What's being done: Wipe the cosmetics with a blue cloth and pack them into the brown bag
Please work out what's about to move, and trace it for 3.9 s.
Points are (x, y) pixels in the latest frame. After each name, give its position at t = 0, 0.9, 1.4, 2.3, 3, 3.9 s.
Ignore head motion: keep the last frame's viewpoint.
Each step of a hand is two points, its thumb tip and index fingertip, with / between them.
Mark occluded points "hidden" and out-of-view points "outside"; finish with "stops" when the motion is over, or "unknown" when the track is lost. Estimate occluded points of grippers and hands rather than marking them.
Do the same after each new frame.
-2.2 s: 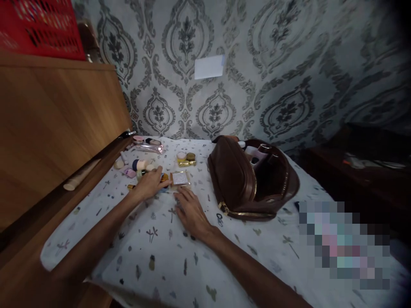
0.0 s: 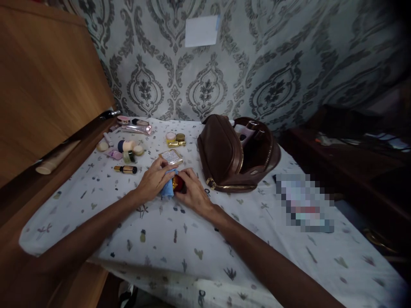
blue cloth: (168, 188) (175, 181) (163, 190) (158, 192) (159, 193) (235, 182)
red jar with gold lid: (178, 184) (183, 185) (175, 185) (172, 185) (171, 184) (270, 123)
left hand: (173, 172)/(178, 167) (178, 187)/(180, 173) (173, 168)/(173, 177) (171, 167)/(170, 178) (167, 163)/(176, 175) (256, 176)/(253, 166)
right hand: (175, 190)/(171, 175) (171, 189)/(175, 181) (171, 192)/(172, 177) (166, 194)/(169, 174) (165, 195)/(172, 176) (260, 135)/(273, 118)

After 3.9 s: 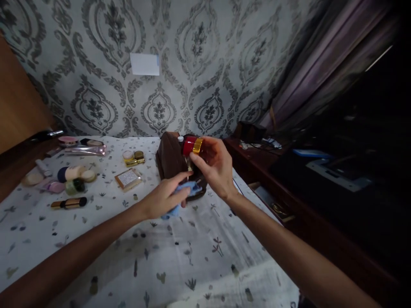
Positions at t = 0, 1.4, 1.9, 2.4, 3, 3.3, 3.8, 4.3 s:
blue cloth: (180, 194) (189, 212) (189, 212) (186, 210) (186, 203) (184, 201) (126, 174) (120, 182)
red jar with gold lid: (192, 146) hidden hidden hidden (191, 182) (191, 182) hidden hidden
square gold compact with glittery lid: (128, 179) (128, 179) (128, 179) (128, 179) (128, 179) (128, 179) (131, 180) (135, 189)
left hand: (191, 187)/(193, 177) (192, 212)/(194, 189) (191, 213)/(193, 189) (187, 211)/(191, 189) (184, 206)/(191, 188) (182, 204)/(191, 186) (126, 173)/(127, 172) (121, 175)/(124, 173)
right hand: (189, 155)/(197, 140) (191, 183)/(186, 169) (193, 182)/(186, 177) (194, 180)/(192, 177) (210, 183)/(207, 188) (209, 165)/(196, 162) (140, 196)/(140, 187) (137, 190)/(147, 187)

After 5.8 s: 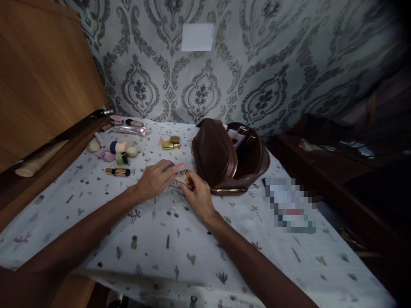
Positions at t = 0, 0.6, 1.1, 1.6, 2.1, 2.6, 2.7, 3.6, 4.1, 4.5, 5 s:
blue cloth: hidden (163, 184) (164, 182) (172, 177) (165, 178) (169, 172) (168, 176) (165, 182) (165, 166) (179, 166) (176, 161)
left hand: (177, 174)/(184, 166) (174, 175)/(175, 165) (175, 173)/(175, 168) (180, 179)/(180, 165) (176, 172)/(173, 165) (177, 176)/(176, 162) (177, 177)/(176, 163) (172, 162)/(162, 173) (167, 159)/(168, 148) (178, 176)/(189, 160) (173, 170)/(185, 159)
right hand: (178, 181)/(182, 181) (181, 180)/(186, 182) (179, 183)/(180, 180) (182, 178)/(185, 182) (179, 180)/(183, 183) (181, 178)/(183, 179) (183, 177)/(186, 179) (170, 194)/(184, 168) (183, 176)/(166, 184) (187, 171)/(180, 175) (188, 171)/(179, 174)

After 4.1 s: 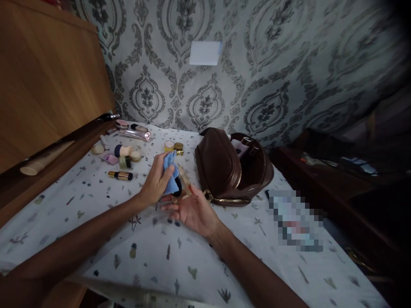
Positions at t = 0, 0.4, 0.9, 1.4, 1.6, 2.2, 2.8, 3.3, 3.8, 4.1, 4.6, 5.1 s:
blue cloth: (170, 172) (184, 172) (181, 168) (179, 172) (183, 176) (178, 172) (188, 183) (181, 174) (193, 188) (186, 177) (188, 185) (179, 182)
square gold compact with glittery lid: (180, 183) (188, 181) (182, 182) (192, 175) (194, 174) (185, 180) (193, 176) (193, 178) (188, 178) (188, 191) (194, 179) (189, 184)
left hand: (172, 165)/(173, 154) (182, 183)/(194, 168) (177, 176)/(190, 166) (176, 177)/(188, 170) (180, 185)/(193, 178) (177, 177)/(189, 167) (183, 190)/(198, 182) (180, 177)/(188, 164) (185, 192)/(201, 182) (182, 183)/(194, 169) (185, 193)/(201, 181) (183, 180)/(186, 168)
right hand: (188, 183)/(170, 190) (192, 179)/(184, 182) (192, 179)/(183, 181) (204, 174)/(192, 176) (206, 173)/(197, 176) (195, 179)/(186, 181) (198, 175)/(193, 176) (197, 175)/(193, 175) (192, 179)/(187, 181) (190, 180)/(186, 179) (201, 174)/(195, 174) (190, 182)/(186, 180)

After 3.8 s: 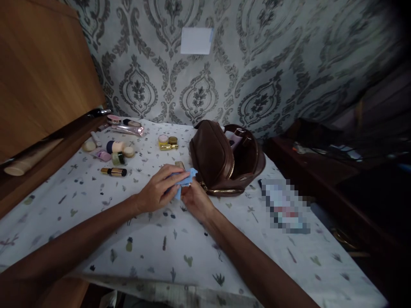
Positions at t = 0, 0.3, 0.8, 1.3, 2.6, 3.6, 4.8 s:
blue cloth: (186, 180) (179, 170) (181, 178) (173, 175) (162, 176) (174, 168) hidden
square gold compact with glittery lid: (182, 171) (182, 183) (188, 172) (183, 177) (176, 176) (196, 168) (243, 149)
left hand: (178, 184)/(194, 173) (175, 176)/(186, 161) (179, 186)/(194, 172) (176, 173)/(180, 161) (172, 165)/(165, 173) (186, 146)/(181, 156) unknown
right hand: (185, 172)/(181, 174) (184, 173)/(180, 172) (195, 167)/(189, 166) (183, 174)/(179, 173) (181, 178)/(180, 165) (200, 172)/(201, 151) (250, 158)/(247, 153)

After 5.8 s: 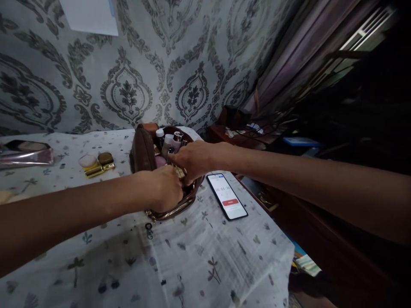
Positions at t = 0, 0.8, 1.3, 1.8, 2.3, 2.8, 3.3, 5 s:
square gold compact with glittery lid: (179, 171) (186, 162) (185, 164) (185, 164) (183, 163) (181, 168) (183, 168) (189, 175)
left hand: (168, 199)/(168, 201) (164, 197)/(162, 204) (165, 198)/(164, 206) (170, 197)/(167, 202) (165, 198)/(164, 205) (167, 201)/(163, 206) (169, 201)/(164, 207) (181, 168)/(190, 170)
right hand: (188, 182)/(173, 164) (195, 183)/(175, 161) (192, 179)/(175, 158) (187, 179)/(177, 164) (188, 174)/(178, 170) (185, 180)/(177, 170) (188, 179)/(177, 171) (213, 196)/(202, 201)

